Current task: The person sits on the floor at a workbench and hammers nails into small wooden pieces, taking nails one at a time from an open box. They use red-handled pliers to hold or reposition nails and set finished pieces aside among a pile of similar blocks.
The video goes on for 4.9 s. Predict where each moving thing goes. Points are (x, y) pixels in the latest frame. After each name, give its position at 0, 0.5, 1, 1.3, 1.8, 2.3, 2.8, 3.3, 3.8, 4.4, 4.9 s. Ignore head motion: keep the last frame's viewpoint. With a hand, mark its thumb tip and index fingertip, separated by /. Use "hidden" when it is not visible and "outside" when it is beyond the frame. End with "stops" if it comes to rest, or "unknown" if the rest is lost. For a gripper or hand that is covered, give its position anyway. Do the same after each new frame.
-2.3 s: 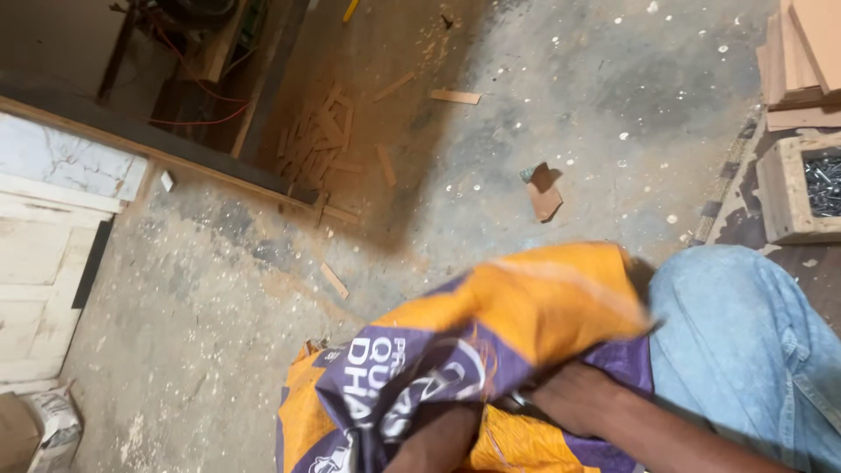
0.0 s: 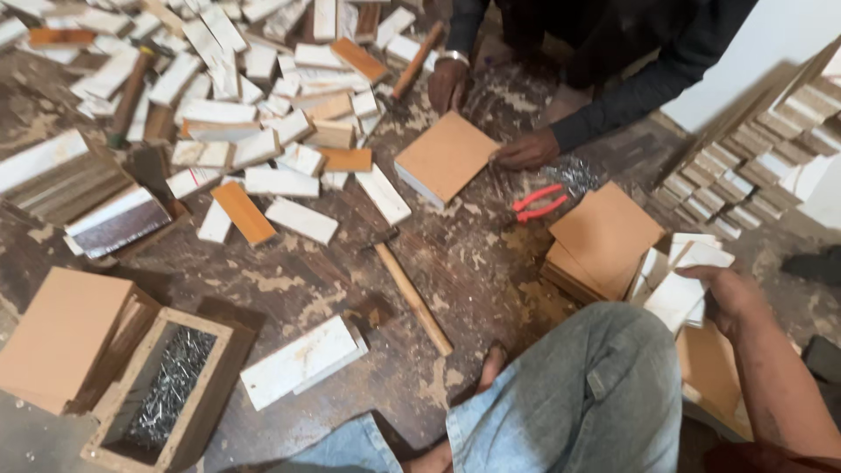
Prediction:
white marbled plank with nails: (300, 361) (300, 361) (300, 361) (300, 361) (311, 351) (298, 359) (274, 372) (267, 376) (267, 376) (269, 375) (259, 379)
dark brown block with orange edge: hidden hidden hidden (373, 394) (419, 327) (329, 340) (329, 330) (324, 330) stops
right hand: (674, 249)/(683, 244) (676, 263)/(731, 225) (542, 334)/(546, 281) (395, 411)/(386, 372) (411, 343)/(419, 305) (315, 352)/(323, 291) (336, 333)/(320, 298) (351, 335)/(332, 309) (345, 332)/(328, 302) (322, 359)/(298, 315) (315, 356)/(295, 299)

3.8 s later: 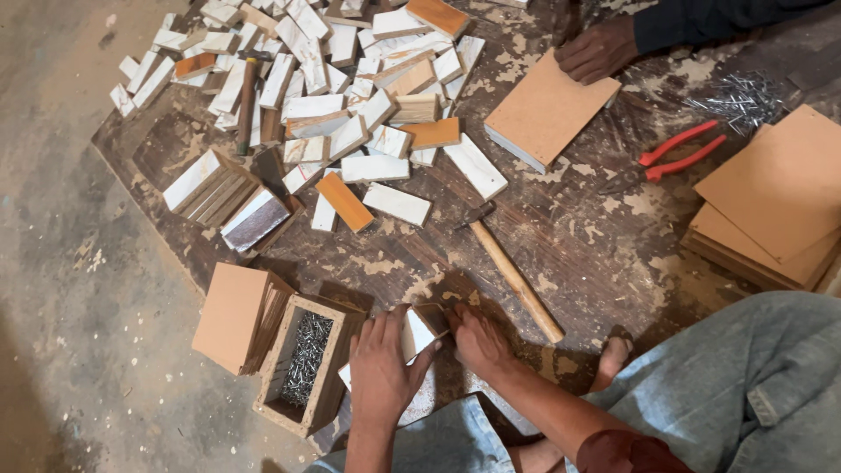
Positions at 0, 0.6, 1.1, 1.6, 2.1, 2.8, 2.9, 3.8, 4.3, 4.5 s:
white marbled plank with nails: (390, 351) (389, 352) (385, 354) (387, 354) (387, 355) (385, 351) (387, 347) (400, 339) (412, 323) (399, 342)
left hand: (437, 344)/(403, 303) (435, 345)/(399, 305) (435, 351)/(399, 306) (436, 347)/(397, 305) (437, 348)/(397, 306) (431, 343)/(396, 302) (429, 345)/(398, 303) (278, 340)/(269, 358) (331, 345)/(330, 327) (400, 344)/(398, 328)
right hand: (453, 322)/(435, 292) (432, 348)/(408, 306) (425, 347)/(403, 295) (425, 332)/(417, 283) (426, 328)/(415, 288) (427, 348)/(393, 305) (430, 353)/(405, 334) (436, 340)/(413, 323) (440, 324)/(423, 309) (439, 330)/(421, 308)

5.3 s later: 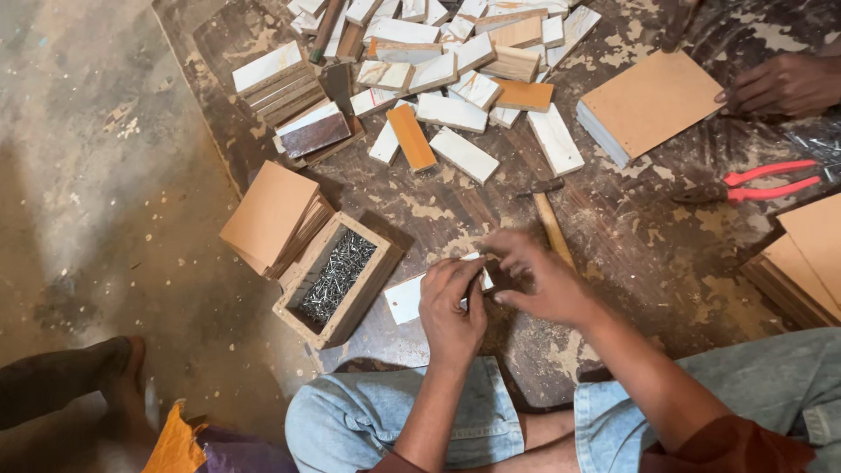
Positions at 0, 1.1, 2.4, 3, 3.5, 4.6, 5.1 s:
wooden-handled hammer: (552, 234) (548, 301) (553, 268) (471, 221) (468, 220) (587, 350) (575, 308)
left hand: (476, 279)/(480, 259) (480, 275)/(456, 229) (477, 278)/(464, 238) (486, 289)/(454, 240) stops
right hand: (491, 282)/(487, 220) (590, 373)/(584, 314) (549, 325)/(569, 297) (477, 281)/(484, 248) (477, 289)/(487, 255) (603, 390)/(590, 345) (605, 377)/(596, 341)

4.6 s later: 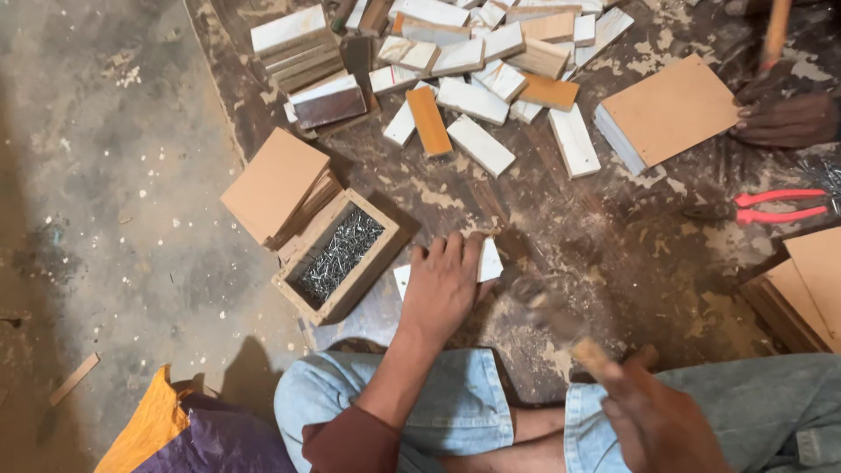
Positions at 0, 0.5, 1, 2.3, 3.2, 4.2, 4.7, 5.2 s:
wooden-handled hammer: (585, 352) (579, 312) (577, 354) (585, 287) (579, 290) (627, 284) (633, 311) (633, 311)
red-handled pliers: (765, 208) (765, 208) (765, 208) (765, 208) (765, 208) (765, 208) (727, 209) (590, 255)
right hand: (597, 391)/(589, 348) (601, 379)/(597, 345) (624, 378)/(591, 338) (633, 352)/(615, 295) (625, 358)/(614, 309) (687, 282)/(665, 242) (703, 234)/(722, 203) (648, 274)/(600, 256)

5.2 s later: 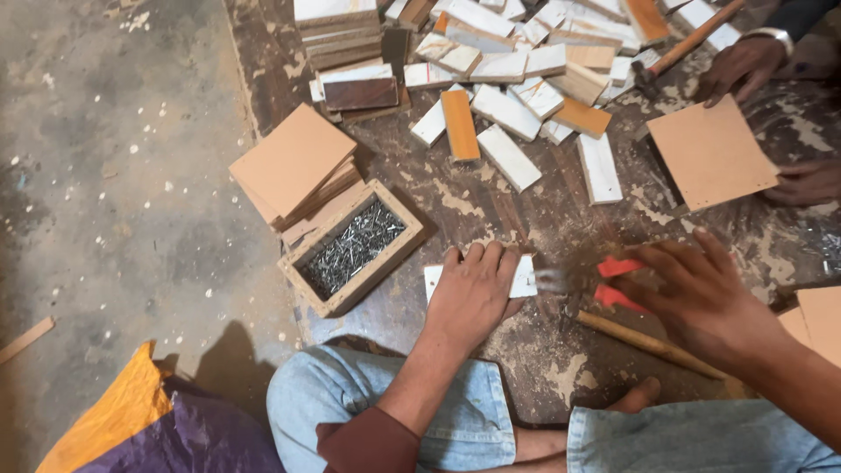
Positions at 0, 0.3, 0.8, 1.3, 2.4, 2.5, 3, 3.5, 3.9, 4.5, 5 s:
red-handled pliers: (608, 281) (606, 282) (600, 279) (582, 307) (602, 277) (603, 279) (617, 274) (581, 260) (565, 273) (607, 320) (607, 291)
right hand: (670, 308)/(625, 284) (653, 304)/(610, 281) (643, 293)/(612, 274) (604, 336)/(572, 285) (671, 287)/(625, 272) (668, 286)/(635, 275) (683, 283)/(613, 262) (702, 268)/(604, 250) (645, 254)/(593, 235) (657, 361)/(637, 309) (654, 326)/(621, 292)

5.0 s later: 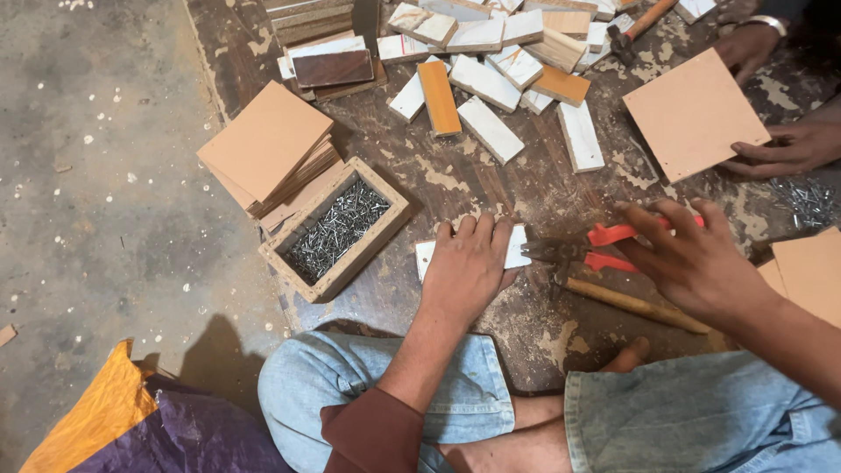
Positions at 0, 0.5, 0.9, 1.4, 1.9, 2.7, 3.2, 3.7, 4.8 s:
wooden-handled hammer: (631, 304) (631, 304) (631, 304) (611, 294) (600, 292) (641, 303) (585, 273) (606, 294) (605, 264)
red-handled pliers: (601, 248) (594, 241) (591, 245) (652, 236) stops
right hand: (645, 282)/(612, 251) (654, 256)/(613, 231) (652, 261)/(601, 241) (608, 311)/(612, 282) (620, 336)/(618, 326) (610, 326)/(608, 327) (594, 322)/(604, 318) (609, 327)/(615, 323) (604, 299)/(615, 289)

